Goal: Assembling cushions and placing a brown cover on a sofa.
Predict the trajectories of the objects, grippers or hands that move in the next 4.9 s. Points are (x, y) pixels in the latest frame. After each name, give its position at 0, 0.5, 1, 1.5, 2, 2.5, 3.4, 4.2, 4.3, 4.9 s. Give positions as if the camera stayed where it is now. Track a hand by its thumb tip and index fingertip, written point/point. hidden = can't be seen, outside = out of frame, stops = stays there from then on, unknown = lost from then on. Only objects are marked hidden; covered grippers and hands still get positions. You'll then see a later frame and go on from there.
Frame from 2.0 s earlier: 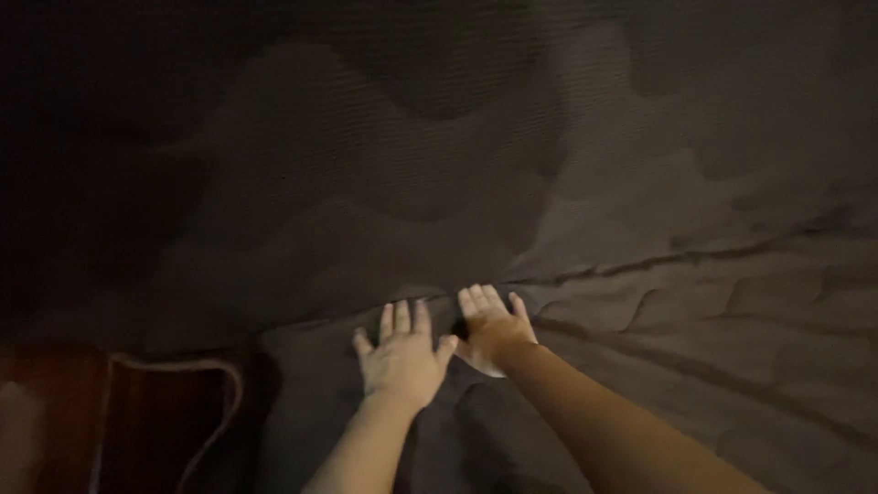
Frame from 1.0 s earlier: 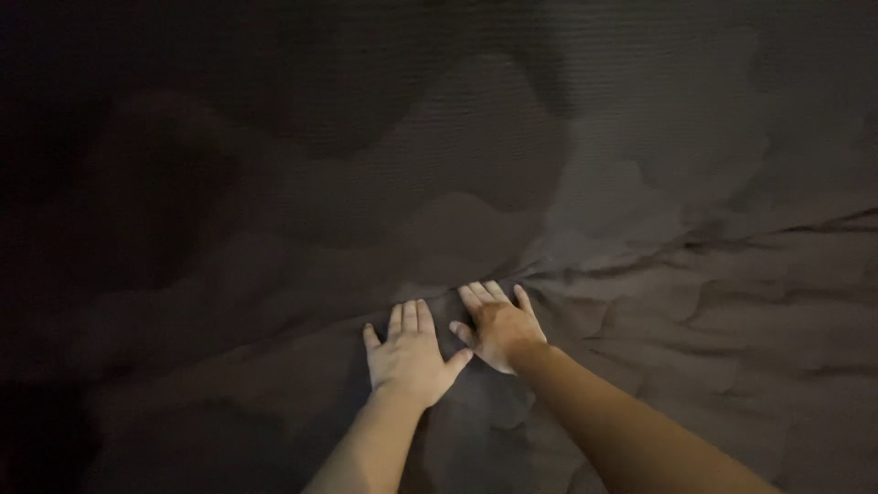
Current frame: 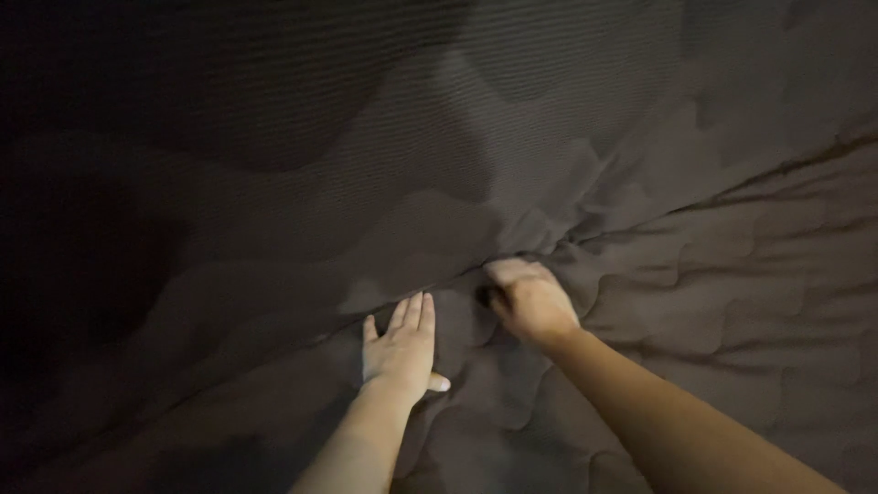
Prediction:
brown quilted sofa cover: (521, 240) (539, 246) (549, 205) (472, 194) (426, 220) (478, 242) (545, 245) (524, 279) (522, 282) (530, 296)
left hand: (447, 391)/(426, 294) (455, 398)/(432, 330) outside unknown
right hand: (489, 303)/(490, 267) (484, 346)/(490, 286) (643, 456)/(653, 396) (660, 413)/(693, 385) (676, 409)/(690, 387) (700, 407)/(747, 394) outside/(252, 466) (339, 442)/(330, 410) (342, 425)/(333, 399) (361, 414)/(356, 387)

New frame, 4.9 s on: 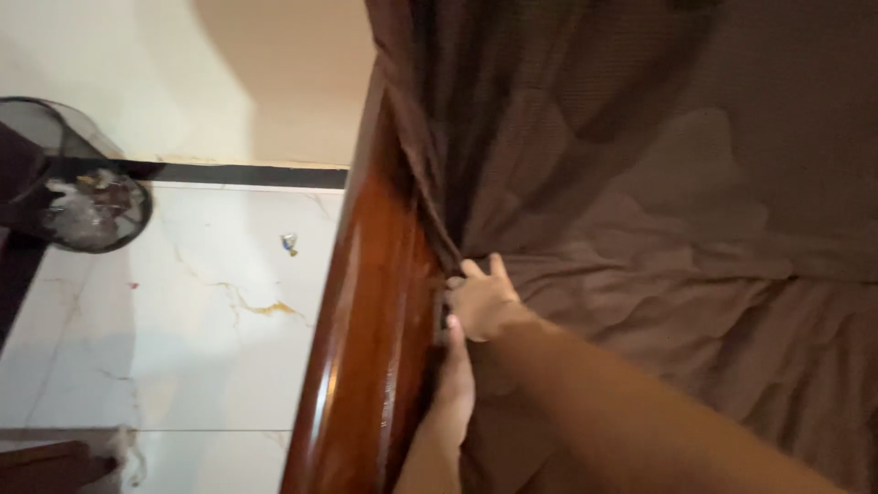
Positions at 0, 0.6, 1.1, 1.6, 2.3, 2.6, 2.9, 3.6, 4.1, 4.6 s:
brown quilted sofa cover: (665, 247) (641, 231) (615, 223) (637, 242) (641, 236) (649, 233) (681, 246) (713, 280) (699, 338) (729, 348)
left hand: (450, 314)/(442, 321) (442, 313)/(439, 309) (422, 309)/(414, 317) (431, 310)/(434, 321) (423, 293)/(432, 286) (422, 348)/(428, 350) (429, 423)/(440, 412) outside outside outside
right hand: (472, 331)/(460, 308) (460, 318)/(448, 291) (434, 260)/(425, 241) (432, 229)/(418, 246) (429, 221)/(408, 241) (425, 297)/(408, 322) (431, 354)/(401, 378) outside outside outside

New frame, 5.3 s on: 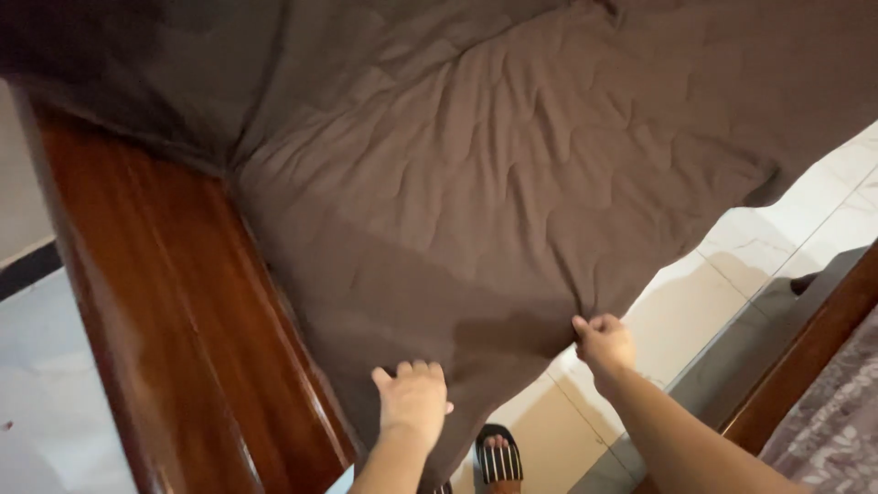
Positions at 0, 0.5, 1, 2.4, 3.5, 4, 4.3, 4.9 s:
brown quilted sofa cover: (480, 158) (482, 173) (468, 200) (413, 175) (406, 121) (384, 141) (395, 148) (416, 136)
left hand: (448, 408)/(431, 384) (491, 388)/(473, 365) (492, 355)/(476, 306) (299, 284)/(266, 254) (274, 266)/(246, 240) (170, 273)/(119, 295) (186, 250)/(130, 274) (197, 269)/(140, 310)
right hand: (574, 317)/(584, 333) (621, 319)/(617, 324) (599, 330)/(595, 343) (468, 296)/(476, 270) (363, 174)/(371, 137) (385, 174)/(399, 138) (404, 168)/(414, 133) (366, 180)/(414, 141)

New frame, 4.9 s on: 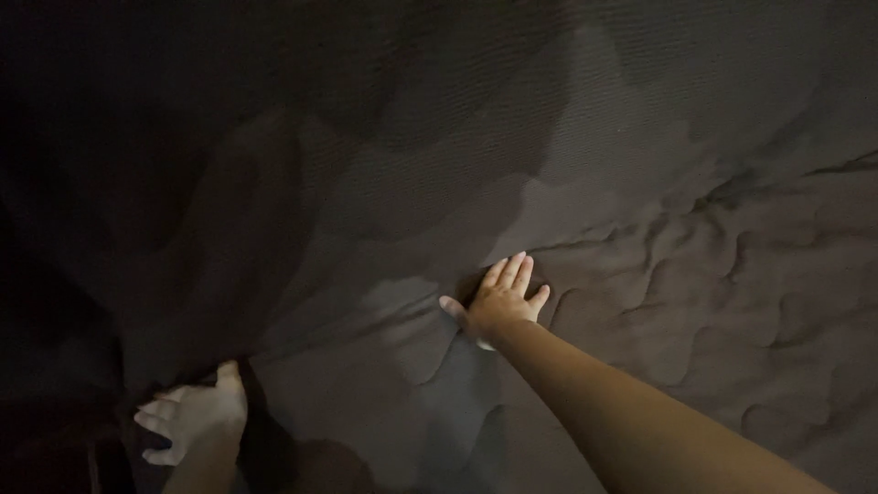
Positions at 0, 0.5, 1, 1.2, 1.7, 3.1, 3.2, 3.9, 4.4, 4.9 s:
brown quilted sofa cover: (508, 247) (462, 255) (409, 280) (415, 286) (444, 287) (493, 289) (495, 294) (505, 295) (485, 261) (507, 241)
left hand: (228, 360)/(154, 400) (402, 366)/(326, 344) (360, 342)/(265, 375) (352, 345)/(252, 409) (404, 400)/(338, 378) (519, 420)/(514, 344) (516, 415)/(508, 340) (479, 368)/(456, 311) (499, 360)/(480, 295) (517, 317)/(480, 264)
right hand: (442, 299)/(506, 256) (484, 285)/(506, 253) (402, 336)/(437, 293) (365, 361)/(416, 302) (448, 353)/(465, 326) (632, 432)/(688, 409) (619, 426)/(672, 397) (492, 342)/(517, 298) (515, 308)/(545, 259) (519, 269)/(549, 236)

